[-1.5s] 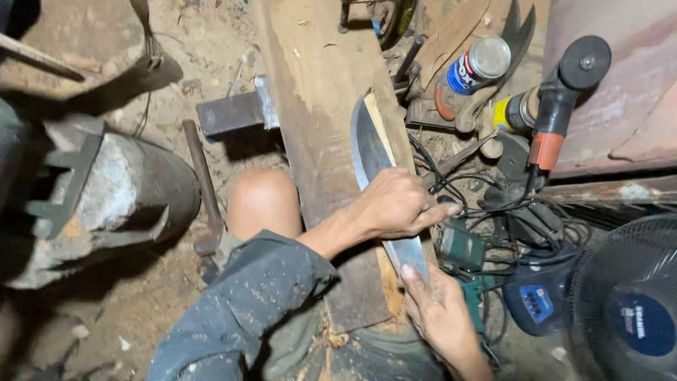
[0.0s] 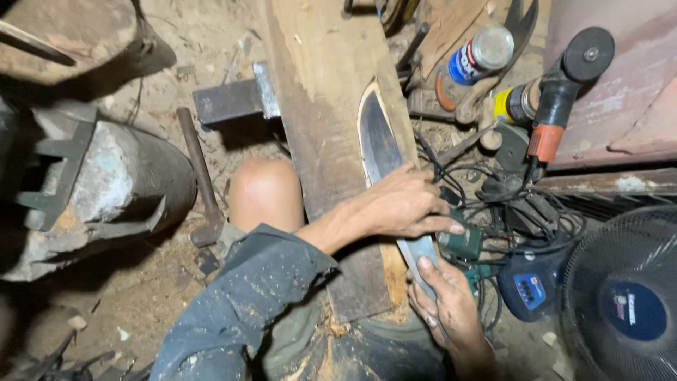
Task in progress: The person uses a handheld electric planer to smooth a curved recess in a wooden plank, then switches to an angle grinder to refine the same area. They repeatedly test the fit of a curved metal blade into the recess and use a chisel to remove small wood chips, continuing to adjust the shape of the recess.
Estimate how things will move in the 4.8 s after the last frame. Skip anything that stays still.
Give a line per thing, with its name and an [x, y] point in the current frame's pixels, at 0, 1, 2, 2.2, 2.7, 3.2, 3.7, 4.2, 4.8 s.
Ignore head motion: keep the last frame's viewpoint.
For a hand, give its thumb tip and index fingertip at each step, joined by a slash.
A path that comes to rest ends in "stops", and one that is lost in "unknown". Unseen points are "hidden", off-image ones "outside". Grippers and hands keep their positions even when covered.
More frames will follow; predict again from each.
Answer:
curved steel knife blade: [396, 196] [398, 190] [403, 203] [404, 190] [402, 193] [389, 197] [373, 188] [398, 208] [389, 219]
left hand: [455, 233]/[433, 218] [443, 185]/[421, 183] [449, 196]/[416, 196] [451, 175]/[417, 175] [445, 145]/[411, 164] [436, 177]/[405, 178] [407, 168]/[380, 180] [331, 147]/[321, 123] [316, 154]/[296, 126]
right hand: [424, 260]/[412, 277] [412, 255]/[401, 266] [426, 266]/[413, 278] [420, 250]/[415, 263] [414, 246]/[417, 251] [394, 266]/[389, 259] [370, 282]/[378, 287] [416, 282]/[403, 277] [413, 326]/[405, 328]

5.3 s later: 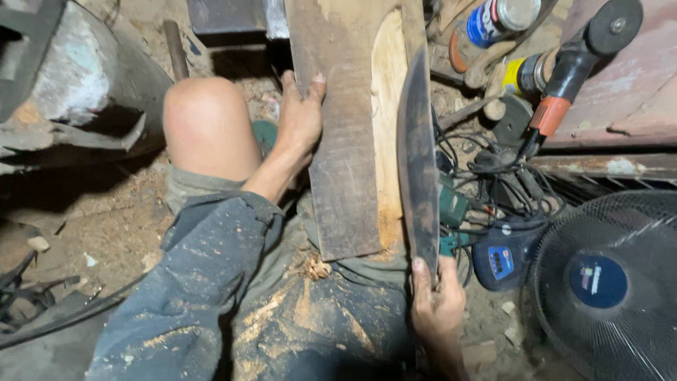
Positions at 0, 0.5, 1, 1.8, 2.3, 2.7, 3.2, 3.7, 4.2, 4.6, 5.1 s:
curved steel knife blade: [419, 169] [526, 180] [458, 151] [458, 151] [458, 151] [458, 151] [458, 151] [458, 151] [458, 151] [458, 151] hidden
black and orange angle grinder: [572, 70] [572, 70] [572, 70] [540, 112] [555, 233] [557, 244] [484, 230] [453, 256] [426, 231] [418, 188] [415, 147]
left hand: [317, 79]/[290, 70] [309, 77]/[272, 64] [309, 72]/[275, 65] [325, 73]/[290, 57] [506, 323]/[484, 239] [473, 319]/[463, 256] [435, 328]/[441, 263] [329, 139]/[311, 116] [329, 118]/[301, 110] [328, 118]/[304, 110] [326, 117]/[307, 109]
right hand: [422, 265]/[426, 253] [508, 239]/[511, 237] [484, 170]/[496, 172] [534, 141]/[513, 142] [538, 256]/[524, 236] [538, 263]/[505, 210] [461, 228]/[454, 213] [439, 268]/[452, 236] [411, 250]/[430, 225] [408, 214]/[425, 186] [404, 177]/[422, 150]

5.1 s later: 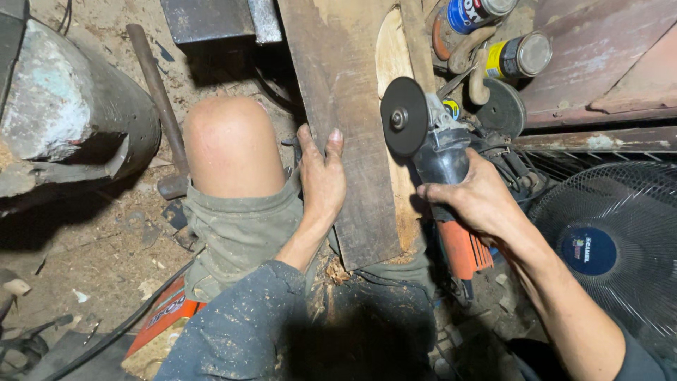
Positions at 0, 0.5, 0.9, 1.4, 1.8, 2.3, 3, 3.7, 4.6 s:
black and orange angle grinder: [444, 169] [443, 158] [438, 140] [436, 124] [438, 124] [445, 175] [488, 177] [492, 175] [466, 53]
left hand: [334, 134]/[308, 124] [337, 135]/[307, 125] [335, 134]/[306, 124] [335, 134]/[305, 124] [336, 134]/[306, 124] [336, 134]/[303, 126] [346, 128]/[307, 100] [407, 109]/[395, 89] [385, 65]/[364, 39]
right hand: [423, 193]/[436, 164] [422, 182]/[438, 153] [418, 166]/[430, 141] [418, 152]/[428, 127] [419, 152]/[429, 129] [427, 200]/[437, 165] [466, 199]/[472, 177] [471, 186]/[479, 168] [444, 80]/[461, 61]

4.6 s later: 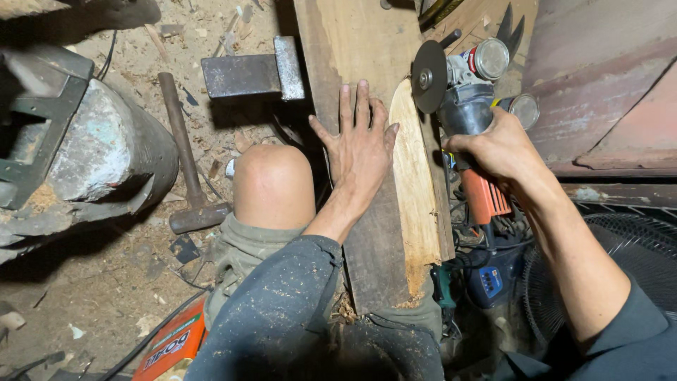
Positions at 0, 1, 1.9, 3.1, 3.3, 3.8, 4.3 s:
black and orange angle grinder: [469, 122] [476, 144] [467, 122] [417, 131] [396, 123] [400, 113] [433, 122]
left hand: [394, 127]/[376, 102] [394, 127]/[377, 103] [391, 126]/[377, 102] [401, 182]/[391, 148] [372, 185]/[370, 147] [372, 170]/[361, 153] [411, 192]/[394, 150]
right hand: [448, 144]/[463, 127] [458, 166]/[470, 150] [448, 147]/[463, 128] [407, 114]/[402, 118] [387, 116]/[395, 121] [399, 107]/[399, 118] [419, 116]/[412, 122]

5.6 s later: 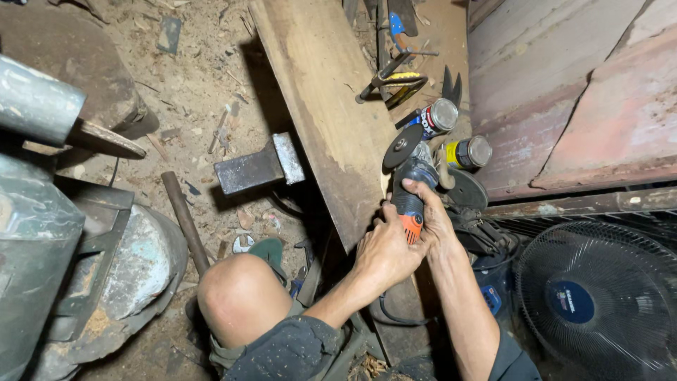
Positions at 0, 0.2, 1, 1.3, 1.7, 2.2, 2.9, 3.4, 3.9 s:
curved steel knife blade: [464, 248] [464, 248] [464, 248] [464, 248] [464, 248] [464, 248] [464, 248] [466, 243] [409, 234]
black and orange angle grinder: [413, 185] [412, 185] [410, 186] [426, 197] [456, 221] [492, 250] [483, 248] [482, 284] [477, 336]
left hand: [430, 239]/[387, 211] [427, 239]/[386, 210] [427, 240]/[385, 213] [442, 250]/[401, 214] [453, 285]/[430, 245] [485, 339]/[497, 304] [474, 264]/[471, 242] [473, 234]/[461, 218] [411, 250]/[408, 230]
right hand: [406, 184]/[397, 188] [405, 184]/[396, 188] [403, 184]/[396, 188] [426, 189]/[413, 190] [447, 219]/[439, 217] [497, 251]/[472, 243] [473, 258]/[474, 245] [476, 286]/[478, 277] [472, 332]/[475, 317]

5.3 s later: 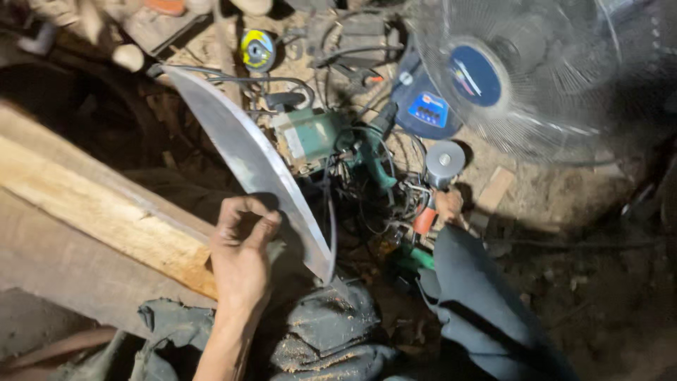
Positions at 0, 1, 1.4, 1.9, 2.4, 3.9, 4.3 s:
curved steel knife blade: [259, 169] [186, 174] [176, 236] [171, 233] [175, 209] [153, 224] [172, 216]
left hand: [274, 214]/[264, 213] [230, 240]/[210, 219] [146, 238]/[96, 219] [171, 241]/[114, 213] [216, 271]/[177, 226] [133, 223]/[81, 191] [171, 239]/[118, 209]
right hand: [436, 179]/[443, 174] [353, 243]/[356, 217] [232, 255]/[231, 236] [233, 258]/[226, 242] [274, 252]/[274, 240] [208, 251]/[218, 259] [252, 254]/[259, 253]

